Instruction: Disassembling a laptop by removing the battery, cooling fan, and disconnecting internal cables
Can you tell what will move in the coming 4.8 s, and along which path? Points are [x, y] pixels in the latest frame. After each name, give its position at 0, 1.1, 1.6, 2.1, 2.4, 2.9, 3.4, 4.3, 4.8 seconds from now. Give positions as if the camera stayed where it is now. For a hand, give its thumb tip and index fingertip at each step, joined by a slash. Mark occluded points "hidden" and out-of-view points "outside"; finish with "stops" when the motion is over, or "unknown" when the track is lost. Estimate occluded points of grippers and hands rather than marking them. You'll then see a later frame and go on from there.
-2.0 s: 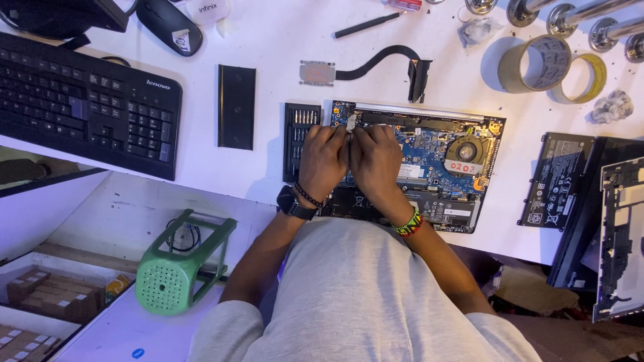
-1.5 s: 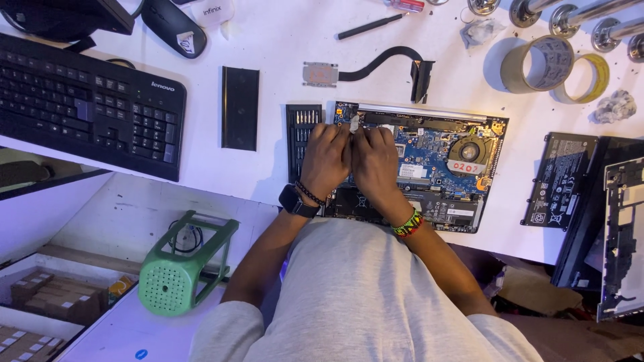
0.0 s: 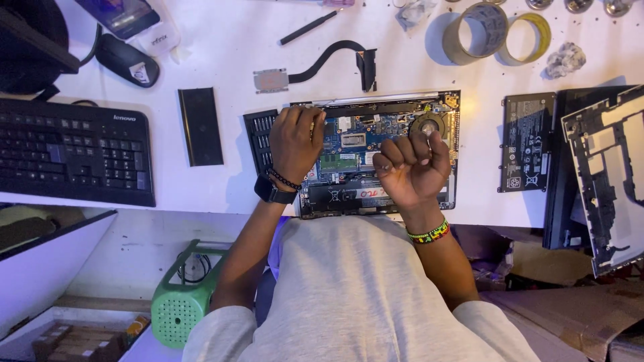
crumpled white-grey tissue wad: [415, 13] [415, 13] [415, 13] [414, 13] [408, 33] [401, 44] hidden hidden hidden
left hand: [324, 113]/[320, 113] [317, 174]/[348, 140] [281, 194]/[302, 166] [260, 172]/[283, 152] [319, 159]/[328, 145] [375, 72]/[365, 25] [386, 52]/outside [416, 58]/outside [415, 46]/outside
right hand: [437, 134]/[426, 163] [394, 206]/[415, 201] [417, 11]/outside [425, 14]/outside [422, 35]/[412, 22] [404, 41]/[405, 35] [409, 48]/[418, 38] [406, 15]/outside [414, 26]/outside

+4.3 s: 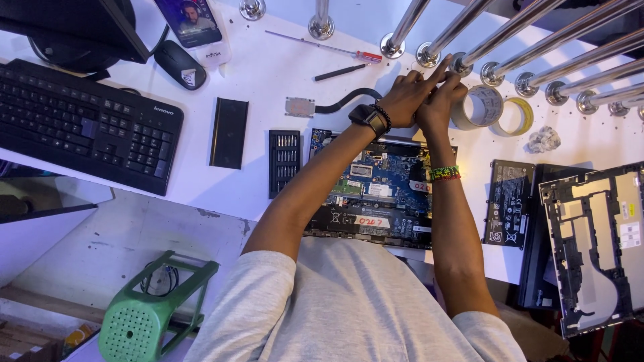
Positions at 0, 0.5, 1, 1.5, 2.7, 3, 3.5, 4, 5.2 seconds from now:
crumpled white-grey tissue wad: hidden hidden hidden [422, 103] [411, 83] stops
left hand: [424, 116]/[446, 62] [424, 107]/[454, 66] [424, 112]/[455, 70] [404, 109]/[437, 56] [443, 159]/[453, 131] [425, 178]/[424, 175] [405, 219]/[406, 205] [401, 223]/[398, 218] [402, 226]/[419, 220]
right hand: [421, 82]/[454, 60] [426, 92]/[461, 63] [425, 101]/[448, 79] [442, 134]/[455, 115] [505, 200]/[505, 195] [508, 213]/[504, 197] [477, 246]/[464, 201] [434, 271]/[457, 225] [476, 234]/[459, 199]

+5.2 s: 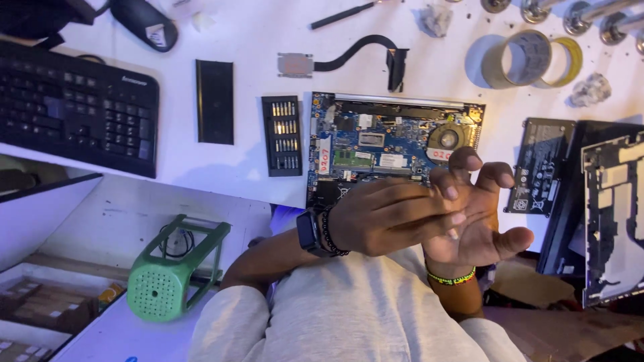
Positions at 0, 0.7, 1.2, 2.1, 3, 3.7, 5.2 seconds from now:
black laptop battery with 0207 label: [347, 188] [347, 188] [347, 188] [401, 191] [410, 211] [440, 284] outside
left hand: [432, 226]/[455, 220] [359, 175]/[353, 176] [321, 166]/[333, 173] [350, 204]/[347, 180] [347, 207]/[350, 194] [303, 313]/[297, 219] [455, 36]/[460, 6]
right hand: [528, 235]/[507, 189] [427, 236]/[466, 194] [468, 166]/[488, 159] [421, 212]/[443, 185] [439, 215]/[459, 201] [530, 274]/[521, 230] [568, 49]/[635, 51]

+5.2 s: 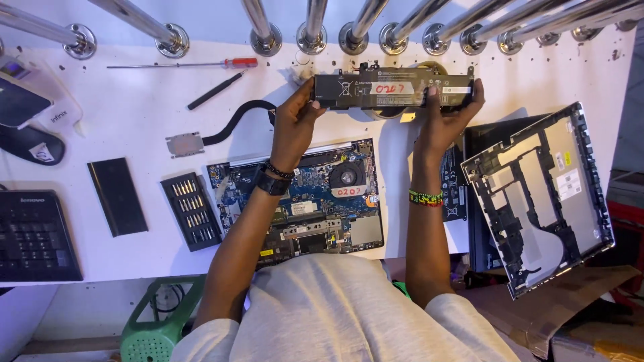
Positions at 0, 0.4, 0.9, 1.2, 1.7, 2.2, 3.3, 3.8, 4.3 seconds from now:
black laptop battery with 0207 label: [393, 88] [379, 95] [320, 153] stops
left hand: [317, 100]/[314, 74] [286, 152]/[280, 129] [238, 239]/[235, 225] [264, 243]/[266, 236] [266, 240]/[252, 232] [240, 257]/[231, 254] [243, 241]/[242, 229] stops
right hand: [427, 84]/[478, 79] [406, 102]/[474, 107] [411, 132]/[459, 122] [357, 197]/[380, 173] [340, 211]/[355, 195] [303, 214]/[314, 199] [346, 179]/[357, 170] [336, 173]/[345, 164] [318, 175]/[325, 166]

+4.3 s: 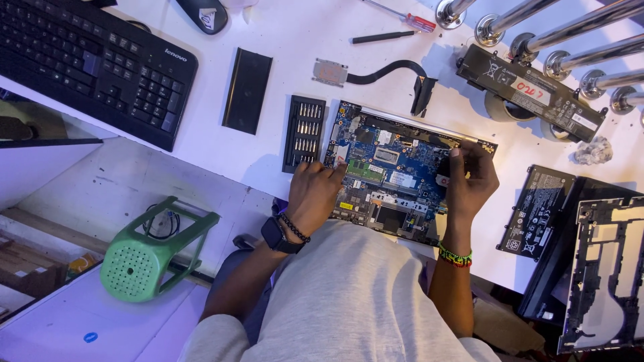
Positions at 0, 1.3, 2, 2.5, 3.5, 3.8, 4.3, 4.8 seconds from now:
black precision screwdriver: [383, 37] [386, 38] [423, 120] [395, 170] [409, 181] [413, 165] [413, 170] [406, 181]
left hand: [341, 185]/[345, 168] [337, 185]/[340, 166] [345, 185]/[342, 167] [356, 193]/[359, 183] [359, 187]/[363, 181] [365, 177]/[369, 165] [365, 181]/[371, 171] [358, 193]/[361, 189]
right hand: [453, 148]/[462, 143] [392, 37]/[388, 30] [389, 142]/[412, 117] [365, 184]/[379, 173] [393, 180]/[393, 177] [396, 166]/[395, 164] [395, 169]/[393, 170] [383, 181]/[384, 186]

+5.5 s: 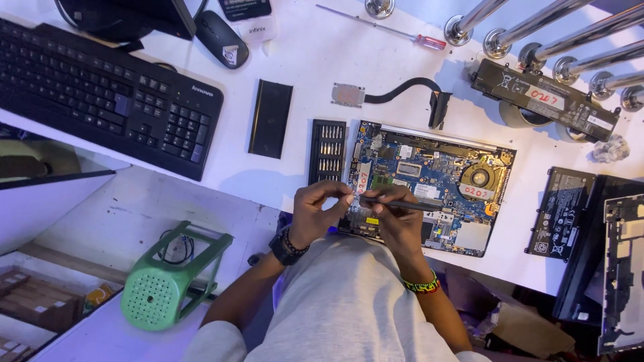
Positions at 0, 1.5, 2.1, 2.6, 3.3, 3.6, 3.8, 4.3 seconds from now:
black precision screwdriver: [404, 204] [534, 224] [536, 222] [517, 205] [498, 188] [499, 189] [496, 189] [481, 190]
left hand: [351, 196]/[350, 191] [455, 194]/[462, 189] [463, 195]/[458, 190] [460, 196]/[460, 188] [460, 192]/[457, 183] [459, 191]/[456, 183] [456, 192]/[455, 184] [468, 190]/[472, 178]
right hand: [373, 204]/[382, 200] [528, 219]/[520, 212] [535, 222]/[513, 216] [501, 196]/[500, 195] [480, 183]/[484, 184] [483, 185]/[485, 186] [481, 185]/[484, 185] [474, 186]/[472, 185]

